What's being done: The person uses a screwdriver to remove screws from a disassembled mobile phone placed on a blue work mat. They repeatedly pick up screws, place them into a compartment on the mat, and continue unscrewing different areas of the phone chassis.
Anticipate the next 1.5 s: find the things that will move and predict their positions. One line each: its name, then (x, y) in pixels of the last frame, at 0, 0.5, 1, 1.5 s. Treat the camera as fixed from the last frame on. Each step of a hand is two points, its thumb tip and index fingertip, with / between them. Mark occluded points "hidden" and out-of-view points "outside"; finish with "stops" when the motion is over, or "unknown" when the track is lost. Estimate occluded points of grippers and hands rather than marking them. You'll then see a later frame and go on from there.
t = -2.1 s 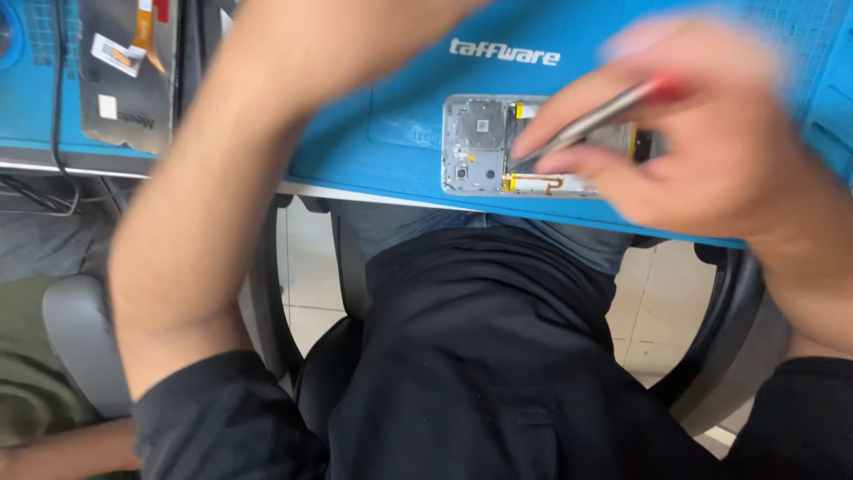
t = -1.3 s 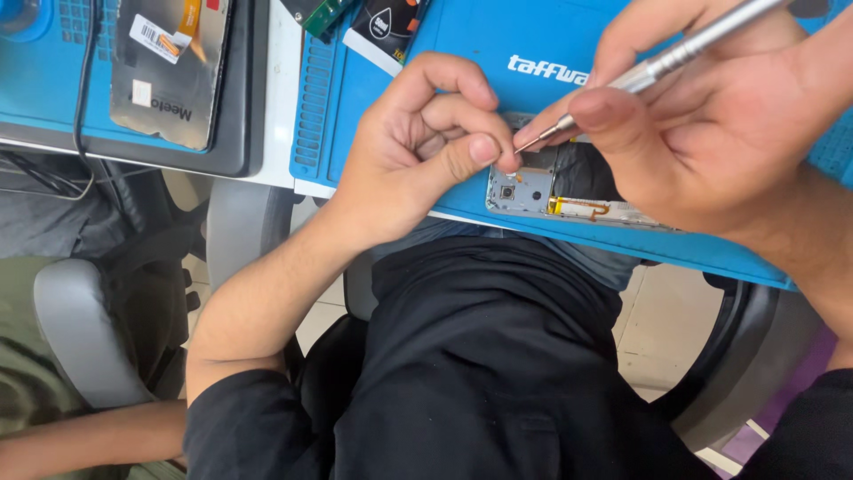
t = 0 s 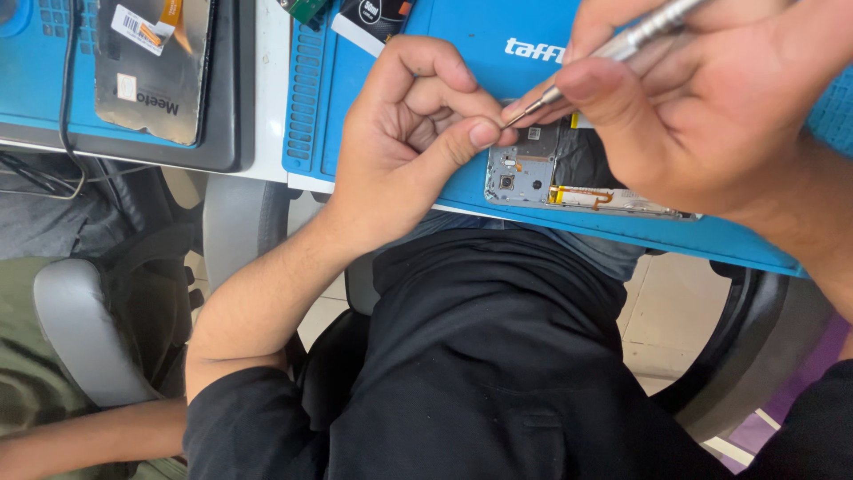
silver screwdriver with red cap: (620, 48) (660, 62) (651, 59) (573, 72)
left hand: (486, 127)/(458, 92) (485, 129)/(461, 101) (469, 106)/(464, 71) (437, 79)/(455, 77)
right hand: (563, 67)/(559, 98) (552, 107)/(574, 80) (542, 116)/(559, 71) (552, 91)/outside

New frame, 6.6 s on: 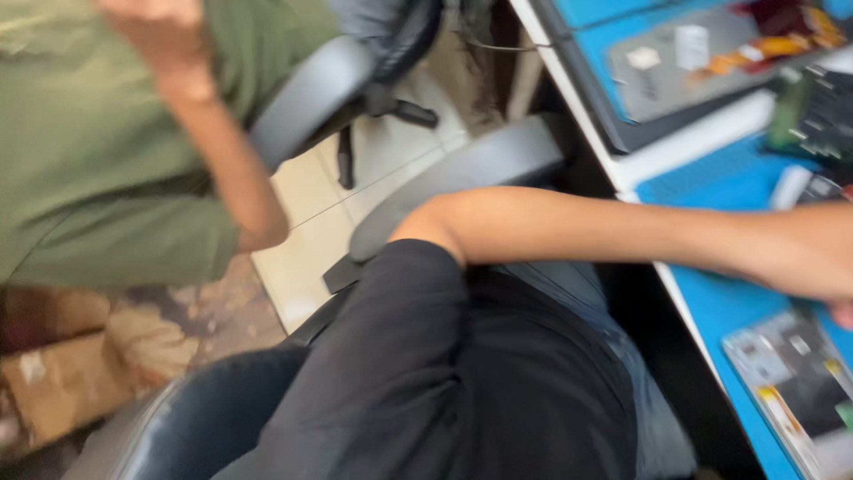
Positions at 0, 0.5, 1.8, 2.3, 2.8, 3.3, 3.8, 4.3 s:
left hand: outside outside outside/(841, 171) outside/(842, 177) (832, 222)/outside (834, 236)/outside (824, 243)/outside (820, 239)/(844, 207)
right hand: (852, 156)/outside outside outside outside (839, 316)/outside (835, 311)/outside outside outside

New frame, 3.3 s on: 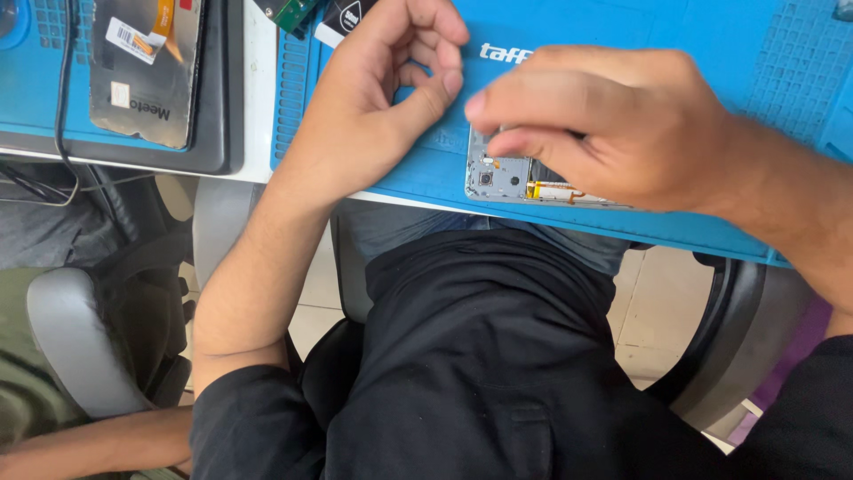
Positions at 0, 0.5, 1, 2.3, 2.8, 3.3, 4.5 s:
silver screwdriver with red cap: (548, 61) outside outside (544, 47) (452, 104) hidden outside
left hand: (461, 82)/(457, 49) (458, 94)/(450, 53) (456, 92)/(443, 55) (435, 47)/(453, 34) outside unknown
right hand: (501, 145)/(488, 98) (542, 46)/outside (547, 41)/outside (526, 75)/outside (491, 107)/(439, 86) (482, 100)/(423, 72) outside

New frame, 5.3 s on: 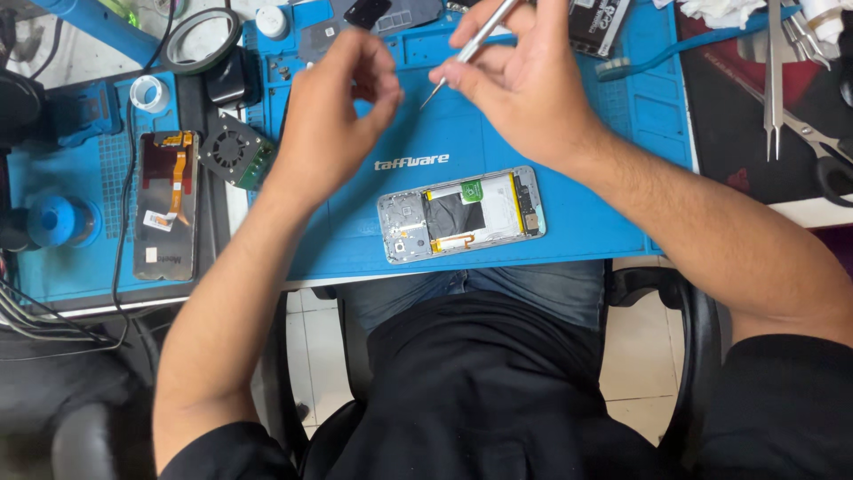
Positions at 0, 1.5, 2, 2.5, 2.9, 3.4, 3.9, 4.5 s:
silver screwdriver with red cap: (472, 47) (448, 142) (444, 145) (444, 143) (462, 139) (456, 138) (442, 151) (453, 137)
left hand: (397, 96)/(382, 69) (407, 194)/(386, 156) (409, 194)/(386, 157) (404, 188)/(386, 155) (399, 186)/(386, 160) (400, 188)/(384, 161) (399, 190)/(389, 159) (374, 173)/(356, 159)
right hand: (457, 64)/outside (432, 164)/(444, 87) (433, 166)/(436, 98) (432, 163)/(443, 90) (437, 166)/(438, 145) (428, 168)/(428, 133) (424, 165)/(451, 109) (438, 151)/(450, 97)

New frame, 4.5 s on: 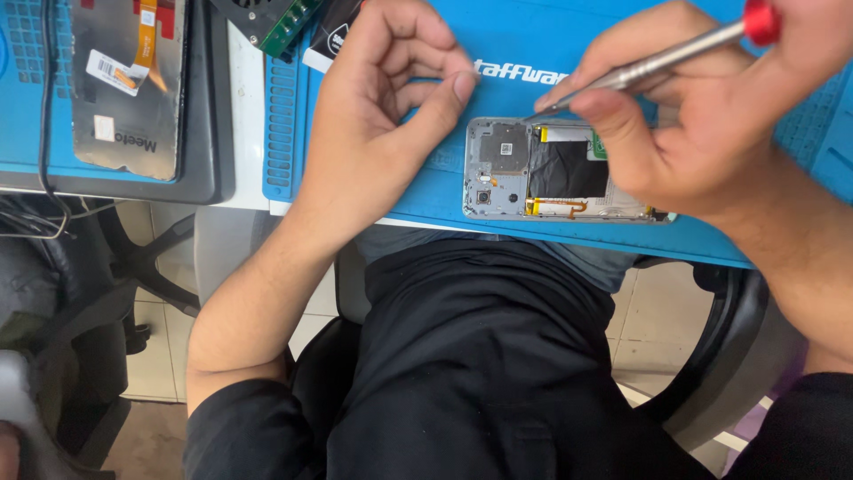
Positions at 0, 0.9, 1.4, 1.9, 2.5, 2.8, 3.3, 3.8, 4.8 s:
silver screwdriver with red cap: (642, 69) (558, 60) (549, 71) (489, 144) (495, 121) (498, 111) (514, 71) (559, 63) (796, 92)
left hand: (464, 85)/(444, 55) (436, 86)/(427, 77) (430, 88)/(425, 72) (427, 92)/(420, 72) (435, 127)/(426, 106) (439, 99)/(421, 62) (451, 123)/(428, 83) (464, 125)/(433, 76) (537, 241)/(599, 168)
right hand: (589, 81)/outside (540, 66)/outside (520, 94)/outside (496, 136)/(463, 115) (484, 183)/(448, 143) (490, 134)/(482, 67) (563, 76)/(553, 75) (552, 75)/(550, 76) (744, 101)/outside

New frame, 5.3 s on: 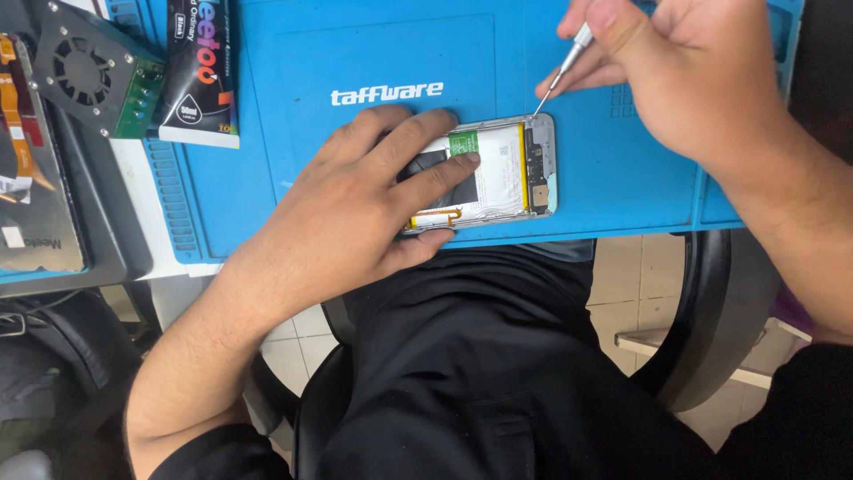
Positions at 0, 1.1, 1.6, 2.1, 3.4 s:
silver screwdriver with red cap: (577, 48) (556, 121) (598, 100) (583, 96) (687, 19)
right hand: (606, 7)/(593, 20) (549, 150)/(576, 77) (587, 118)/(622, 40) (561, 128)/(588, 34) (647, 32)/outside

